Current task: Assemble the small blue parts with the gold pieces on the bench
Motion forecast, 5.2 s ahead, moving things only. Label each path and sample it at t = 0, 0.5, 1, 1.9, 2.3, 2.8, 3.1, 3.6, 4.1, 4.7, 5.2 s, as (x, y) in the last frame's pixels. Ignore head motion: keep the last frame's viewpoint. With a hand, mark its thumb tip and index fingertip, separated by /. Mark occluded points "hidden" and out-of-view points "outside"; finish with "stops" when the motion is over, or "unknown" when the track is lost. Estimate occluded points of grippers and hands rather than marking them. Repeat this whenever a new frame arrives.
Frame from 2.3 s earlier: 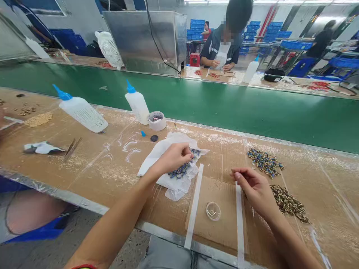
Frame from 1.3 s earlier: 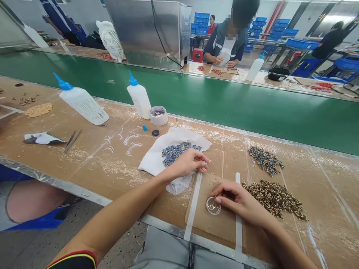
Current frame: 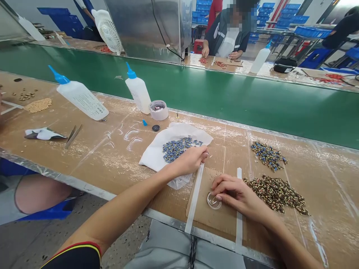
thin wooden glue stick: (214, 199) (215, 199) (215, 199) (233, 178) (232, 169) (229, 172) (229, 172) (228, 172) (228, 173) (214, 198) (214, 201)
small blue part: (208, 155) (210, 156) (214, 164) (220, 172) (221, 174) (221, 174) (221, 176) (222, 175) (222, 176) (221, 174) (220, 173)
left hand: (207, 155)/(206, 161) (208, 156)/(208, 162) (216, 163)/(215, 167) (219, 172)/(221, 176) (220, 175)/(220, 181) (220, 175)/(218, 181) (219, 178)/(219, 182) (220, 177)/(226, 180) (221, 178)/(228, 181) (219, 175)/(224, 176) (220, 173)/(221, 173)
right hand: (218, 195)/(214, 199) (218, 195)/(215, 200) (218, 194)/(215, 199) (239, 175)/(236, 175) (240, 170)/(239, 167) (236, 173)/(233, 171) (234, 174)/(232, 173) (234, 174)/(231, 172) (233, 174)/(230, 173) (220, 199)/(215, 203) (266, 167)/(266, 169)

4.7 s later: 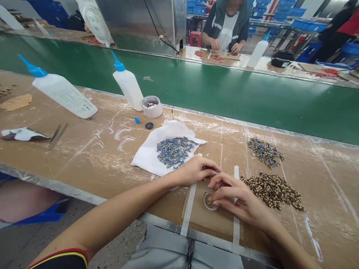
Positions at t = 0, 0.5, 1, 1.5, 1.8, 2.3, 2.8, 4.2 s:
small gold piece: hidden hidden (254, 164) (243, 160) (236, 165) (224, 165) (221, 167) (219, 171)
right hand: (216, 201)/(211, 206) (263, 165)/(262, 167) (256, 165)/(256, 166) (245, 164)/(243, 160) (237, 168)/(235, 166) (225, 169)/(225, 168) (222, 170)/(223, 171) (219, 173)/(221, 177)

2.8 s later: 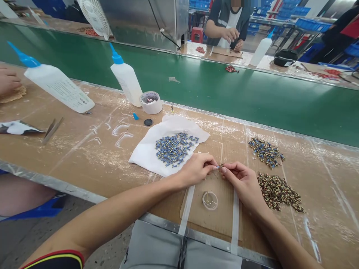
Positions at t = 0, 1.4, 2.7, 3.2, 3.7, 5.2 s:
right hand: (222, 169)/(223, 170) (220, 172)/(221, 176) (220, 172)/(220, 174) (220, 174)/(219, 180) (220, 173)/(218, 175) (220, 172)/(219, 174)

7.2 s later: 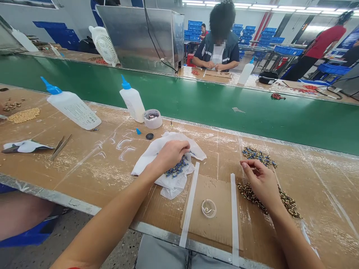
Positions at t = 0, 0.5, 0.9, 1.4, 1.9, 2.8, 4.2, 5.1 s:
thin wooden glue stick: (209, 211) (209, 211) (209, 208) (210, 209) (211, 209) (223, 177) (221, 179) (209, 211)
small blue part: (188, 150) (203, 163) (211, 174) (212, 172) (211, 174) (214, 183) stops
left hand: (186, 149)/(189, 151) (199, 164)/(204, 166) (207, 174)/(211, 178) (208, 172)/(215, 174) (210, 176)/(212, 177) (217, 186)/(216, 185) stops
right hand: (243, 164)/(242, 166) (215, 200)/(214, 201) (207, 203)/(207, 206) (214, 205)/(214, 211) (214, 205)/(214, 211) (229, 177)/(228, 176) (225, 181)/(223, 180) (226, 190)/(220, 184)

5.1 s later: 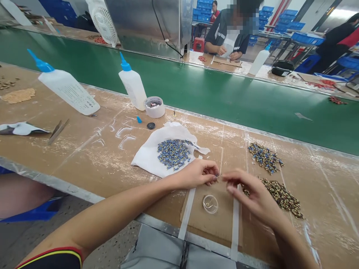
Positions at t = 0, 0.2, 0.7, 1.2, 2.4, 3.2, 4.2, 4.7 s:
small gold piece: hidden hidden hidden hidden (266, 178) (249, 164) (222, 174) (221, 174)
left hand: (217, 180)/(218, 179) (218, 180)/(217, 179) (217, 180)/(217, 179) (218, 180)/(217, 179) (217, 181)/(218, 180) (217, 180)/(218, 179) (217, 173)/(217, 176) (214, 172)/(215, 176)
right hand: (229, 187)/(223, 180) (260, 165)/(259, 165) (261, 165)/(261, 166) (256, 166)/(257, 161) (267, 179)/(267, 178) (249, 168)/(252, 171) (225, 176)/(225, 179) (224, 176)/(225, 179)

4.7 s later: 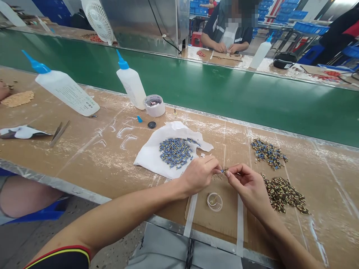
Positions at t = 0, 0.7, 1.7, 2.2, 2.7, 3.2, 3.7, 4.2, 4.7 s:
right hand: (227, 173)/(229, 177) (227, 178)/(229, 182) (222, 176)/(223, 179) (223, 175)/(223, 178) (225, 172)/(222, 172) (223, 174)/(223, 179) (224, 172)/(224, 177) (226, 170)/(224, 173) (224, 174)/(222, 178)

